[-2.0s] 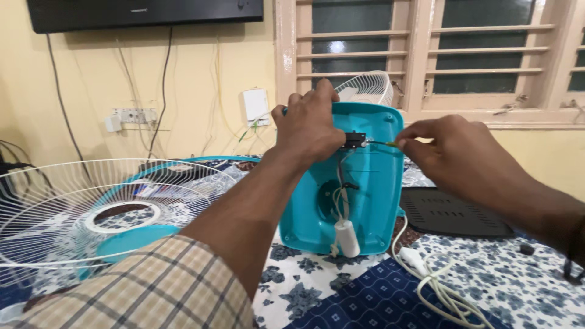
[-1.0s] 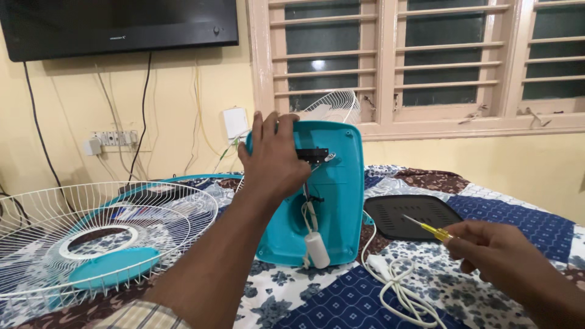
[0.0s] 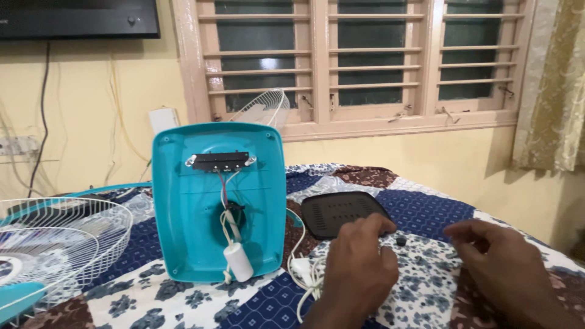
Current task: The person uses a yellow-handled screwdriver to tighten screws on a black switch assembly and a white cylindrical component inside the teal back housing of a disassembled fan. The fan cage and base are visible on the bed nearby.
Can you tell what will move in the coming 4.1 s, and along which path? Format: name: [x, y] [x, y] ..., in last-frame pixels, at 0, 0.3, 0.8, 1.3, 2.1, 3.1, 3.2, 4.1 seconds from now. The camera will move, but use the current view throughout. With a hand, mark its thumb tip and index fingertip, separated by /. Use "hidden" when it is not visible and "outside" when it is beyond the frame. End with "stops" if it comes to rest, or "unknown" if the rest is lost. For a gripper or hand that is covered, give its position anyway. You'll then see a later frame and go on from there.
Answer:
white cylindrical capacitor: [238, 262] [238, 262] [238, 262] [238, 262] [238, 262] [225, 204] [222, 198] [232, 178]
left hand: [386, 247]/[389, 229] [380, 249]/[380, 232] [379, 249]/[376, 232] [339, 220]/[342, 212] [215, 244]/[188, 225] [209, 196]/[216, 201] [206, 191]/[211, 197] [219, 160]/[224, 180]
right hand: [451, 240]/[451, 232] [422, 240]/[422, 228] [416, 255]/[415, 253] [421, 253]/[429, 255] [314, 218]/[320, 218] [273, 216]/[274, 223] [272, 219]/[273, 222] [259, 193]/[258, 184]

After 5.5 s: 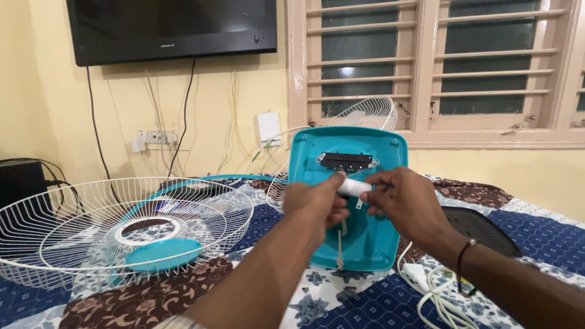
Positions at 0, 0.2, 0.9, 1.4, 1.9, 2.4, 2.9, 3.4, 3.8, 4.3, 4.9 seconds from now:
left hand: [342, 173]/[337, 193] [318, 155]/[308, 139] [357, 205]/[365, 122] [370, 190]/[362, 121] [354, 202]/[357, 125] [351, 201]/[363, 121] [348, 200]/[357, 176] [345, 202]/[352, 180] [344, 200]/[349, 180] stops
right hand: [364, 195]/[368, 187] [367, 191]/[371, 183] [368, 195]/[369, 183] [364, 201]/[368, 192] [366, 198]/[370, 188] [366, 198]/[373, 191] [368, 194]/[373, 188] [367, 195]/[373, 186] [385, 189]/[377, 181] [370, 209]/[372, 205] [364, 210]/[365, 208]

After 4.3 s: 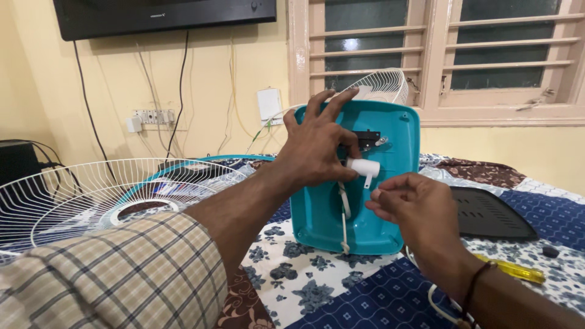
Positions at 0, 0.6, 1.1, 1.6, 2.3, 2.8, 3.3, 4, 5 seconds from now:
right hand: [377, 192]/[379, 188] [371, 193]/[372, 191] [370, 195]/[378, 187] [371, 195]/[370, 194] [368, 189]/[364, 195] [372, 191]/[362, 189] [375, 197]/[368, 200] [366, 186]/[360, 196] [478, 214]/[479, 217]

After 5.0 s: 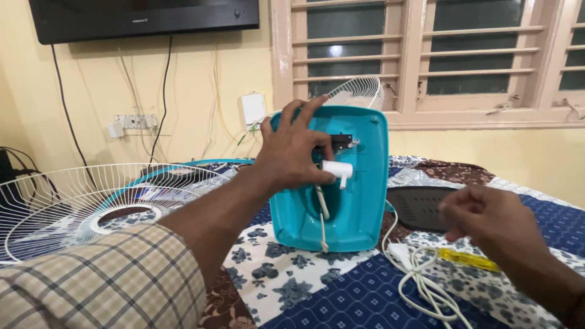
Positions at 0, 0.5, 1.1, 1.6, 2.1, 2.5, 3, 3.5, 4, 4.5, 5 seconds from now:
yellow-handled screwdriver: [461, 258] [467, 253] [425, 198] [378, 215] [378, 223] [379, 221] [370, 221] [352, 210] [360, 217] [363, 218] [354, 221]
right hand: [443, 211]/[444, 215] [447, 253]/[456, 259] [391, 208]/[382, 209] [362, 219]/[364, 206] [359, 219]/[363, 211] [359, 218]/[363, 202] [354, 218]/[357, 198] [360, 206]/[351, 210] [376, 208]/[358, 213] [365, 216]/[365, 202] [357, 210]/[360, 201]

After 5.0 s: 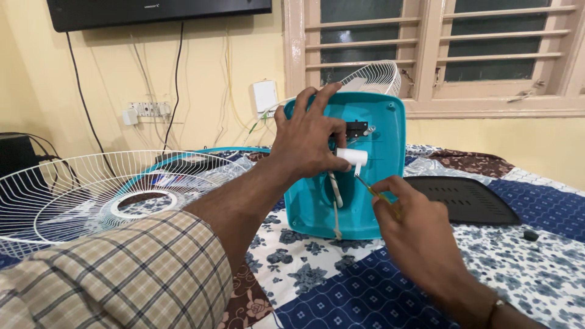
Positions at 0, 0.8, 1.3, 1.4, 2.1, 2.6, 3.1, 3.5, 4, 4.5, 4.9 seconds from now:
yellow-handled screwdriver: [381, 199] [379, 200] [378, 202] [378, 203] [374, 198] [374, 201] [388, 196] [384, 194] [373, 195] [373, 195] [368, 196]
left hand: [342, 173]/[337, 152] [342, 170]/[347, 137] [345, 163]/[334, 153] [343, 163]/[332, 157] [351, 146]/[343, 108] [348, 166]/[352, 90] [347, 167]/[345, 90] [347, 170]/[346, 134] [342, 176]/[343, 150] [343, 176]/[346, 151] [344, 176]/[348, 150]
right hand: [372, 197]/[375, 188] [388, 198]/[378, 201] [387, 195]/[384, 208] [383, 195]/[382, 209] [377, 200]/[384, 207] [382, 203]/[380, 208] [382, 203]/[384, 191] [381, 199]/[385, 181] [380, 199]/[374, 198] [377, 197]/[370, 197] [370, 198]/[363, 197]

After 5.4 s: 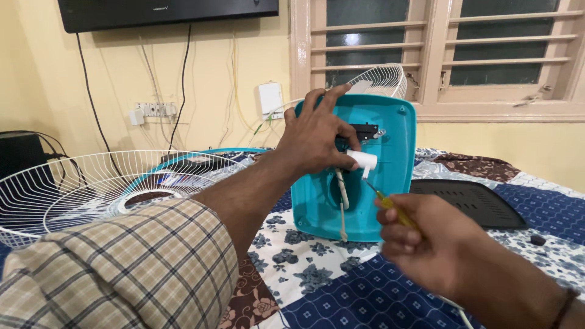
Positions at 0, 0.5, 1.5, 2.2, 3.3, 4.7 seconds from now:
yellow-handled screwdriver: [388, 204] [392, 201] [380, 194] [395, 199] [383, 196] [402, 193]
left hand: [352, 177]/[354, 154] [353, 177]/[353, 153] [352, 176]/[353, 152] [351, 176]/[350, 153] [352, 176]/[349, 155] [351, 170]/[353, 112]
right hand: [398, 198]/[386, 205] [389, 207]/[397, 200] [386, 199]/[383, 208] [411, 203]/[389, 206] [379, 198]/[381, 189] [396, 203]/[405, 192]

